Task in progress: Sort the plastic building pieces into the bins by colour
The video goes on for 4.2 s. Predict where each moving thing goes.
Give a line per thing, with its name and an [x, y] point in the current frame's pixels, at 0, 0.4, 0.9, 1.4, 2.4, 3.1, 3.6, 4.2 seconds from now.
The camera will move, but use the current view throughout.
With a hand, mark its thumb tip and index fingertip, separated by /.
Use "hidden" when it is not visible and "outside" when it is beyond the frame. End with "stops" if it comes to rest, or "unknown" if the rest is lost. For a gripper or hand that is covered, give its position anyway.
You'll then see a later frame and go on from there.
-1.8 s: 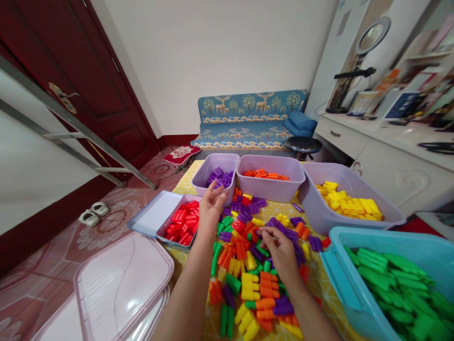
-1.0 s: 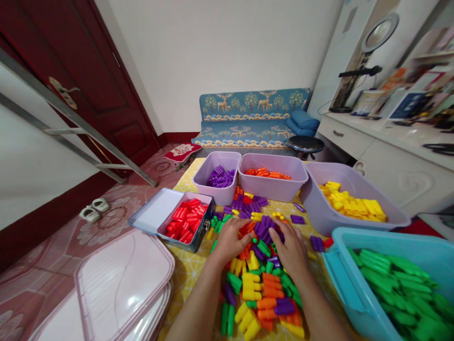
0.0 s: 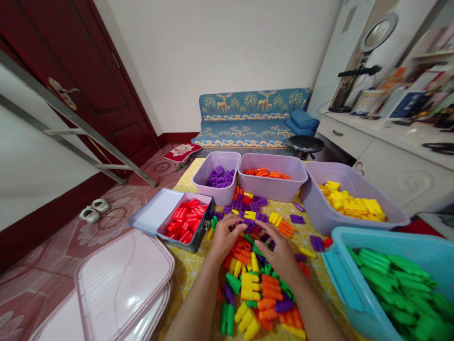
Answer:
purple building piece: [245, 227] [246, 231] [219, 186] hidden hidden hidden hidden hidden
yellow three-prong building piece: [275, 219] [275, 219] [275, 219] [275, 219] [275, 219] [263, 228] [275, 221] hidden
left hand: [246, 224]/[246, 224] [249, 229]/[250, 229] [224, 190]/[222, 180] [245, 216]/[250, 211] [251, 232]/[255, 230] [256, 233]/[254, 219] [250, 226]/[255, 225] [246, 219]/[251, 209]
right hand: [259, 240]/[256, 222] [258, 243]/[252, 228] [260, 239]/[255, 240] [260, 241]/[255, 235] [280, 227]/[271, 211] [270, 223]/[264, 223] [282, 217]/[279, 213] [275, 226]/[273, 221]

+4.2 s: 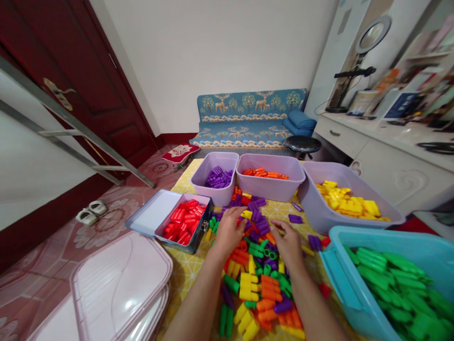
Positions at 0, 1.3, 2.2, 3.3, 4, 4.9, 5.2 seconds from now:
yellow building piece: [282, 268] [259, 249] hidden hidden hidden hidden hidden
handful of purple building pieces: [261, 225] [261, 225] [261, 225] [256, 227] [252, 230] [231, 214] [218, 186]
left hand: [245, 220]/[249, 209] [254, 232]/[260, 231] [254, 233]/[259, 232] [257, 238]/[255, 218] [254, 233]/[250, 221] [237, 214]/[233, 204] [224, 190]/[222, 184]
right hand: [273, 226]/[272, 222] [265, 249]/[256, 241] [288, 217]/[285, 211] [260, 233]/[261, 217] [258, 237]/[257, 224] [259, 236]/[256, 231] [259, 236]/[255, 231]

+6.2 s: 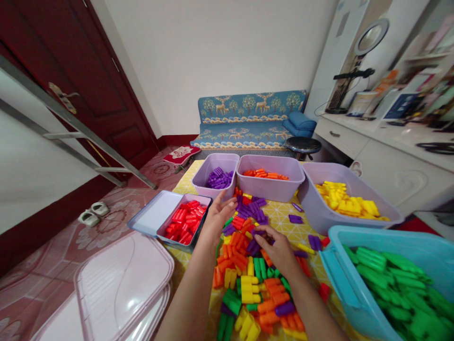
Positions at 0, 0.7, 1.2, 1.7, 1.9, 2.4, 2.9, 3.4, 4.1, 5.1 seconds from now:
small bunch of purple building pieces: hidden hidden hidden hidden hidden hidden hidden [257, 211] [256, 225] [254, 229]
left hand: [233, 202]/[224, 191] [258, 238]/[261, 228] [222, 221]/[231, 216] [234, 224]/[232, 216] [238, 227]/[239, 220] [235, 220]/[231, 210] [238, 222]/[242, 218] [261, 218]/[253, 201] [250, 238]/[253, 220] [247, 236]/[255, 229]
right hand: [257, 236]/[254, 231] [260, 234]/[262, 222] [258, 233]/[256, 229] [257, 234]/[254, 231] [257, 234]/[255, 230] [257, 234]/[255, 231] [258, 234]/[255, 230] [258, 233]/[256, 230] [261, 231]/[261, 221] [261, 235]/[263, 233]

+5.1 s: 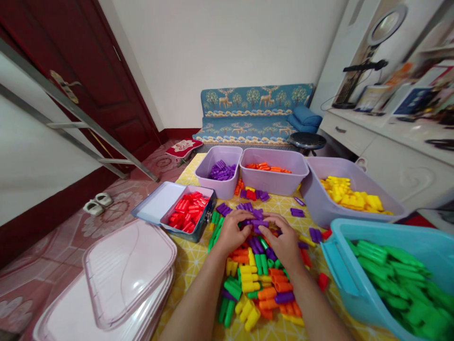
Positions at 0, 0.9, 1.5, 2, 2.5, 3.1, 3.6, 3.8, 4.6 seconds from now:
small bunch of purple building pieces: [255, 221] [222, 175] [223, 170] hidden hidden hidden hidden hidden hidden
bunch of purple building pieces: hidden [250, 218] [254, 221] [252, 222] [257, 223] [252, 222] [227, 181] [226, 180] [224, 173]
left hand: [249, 227]/[257, 221] [228, 172]/[222, 172] [253, 233]/[251, 208] [255, 231]/[253, 217] [249, 235]/[257, 227] [247, 217]/[252, 218] [224, 183]/[228, 188] unknown
right hand: [262, 226]/[265, 224] [264, 224]/[261, 221] [259, 230]/[258, 212] [261, 229]/[265, 225] [264, 227]/[266, 219] [263, 226]/[261, 219] stops

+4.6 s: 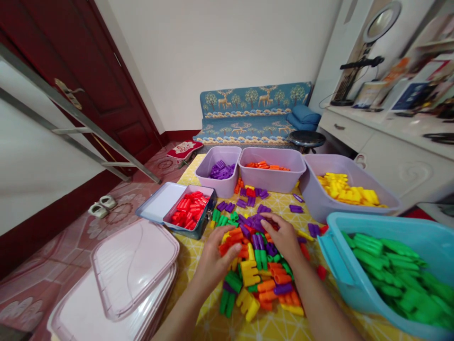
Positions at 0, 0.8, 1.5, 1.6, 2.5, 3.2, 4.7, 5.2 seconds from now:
heap of mixed-colour building pieces: [257, 266] [257, 257] [254, 219] [256, 225] [256, 243] [262, 267] [258, 240] [256, 248]
left hand: [239, 244]/[235, 228] [255, 292]/[237, 233] [260, 223]/[254, 198] [254, 211]/[254, 194] [255, 225]/[254, 210] [253, 307]/[251, 249] [259, 221]/[258, 206] [253, 213]/[253, 207]
right hand: [264, 219]/[260, 214] [272, 277]/[277, 237] [260, 220]/[269, 198] [265, 212]/[271, 193] [266, 217]/[262, 206] [275, 300]/[279, 256] [263, 217]/[262, 206] [261, 216]/[261, 202]

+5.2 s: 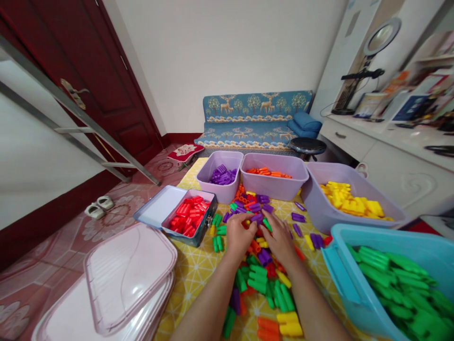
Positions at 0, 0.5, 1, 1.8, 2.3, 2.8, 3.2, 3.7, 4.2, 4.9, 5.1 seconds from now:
purple building piece: [256, 218] [225, 177] hidden hidden hidden hidden hidden hidden hidden hidden hidden
purple building piece: hidden hidden hidden hidden [254, 219] [248, 215] [237, 204] [225, 175] hidden hidden hidden
left hand: [254, 222]/[254, 215] [227, 179]/[223, 177] [253, 227]/[257, 210] [256, 225]/[257, 216] [256, 227]/[257, 217] [250, 219]/[252, 214] [239, 206]/[241, 206] [217, 174]/[233, 181] [256, 223]/[263, 210] [244, 216]/[249, 211] [249, 220]/[250, 212]
right hand: [263, 225]/[263, 210] [262, 226]/[260, 215] [261, 230]/[256, 213] [259, 230]/[259, 222] [260, 221]/[255, 216] [264, 221]/[260, 215] [265, 222]/[260, 218] [266, 222]/[261, 219] [265, 225]/[262, 208] [266, 224]/[264, 209] [265, 224]/[260, 212]

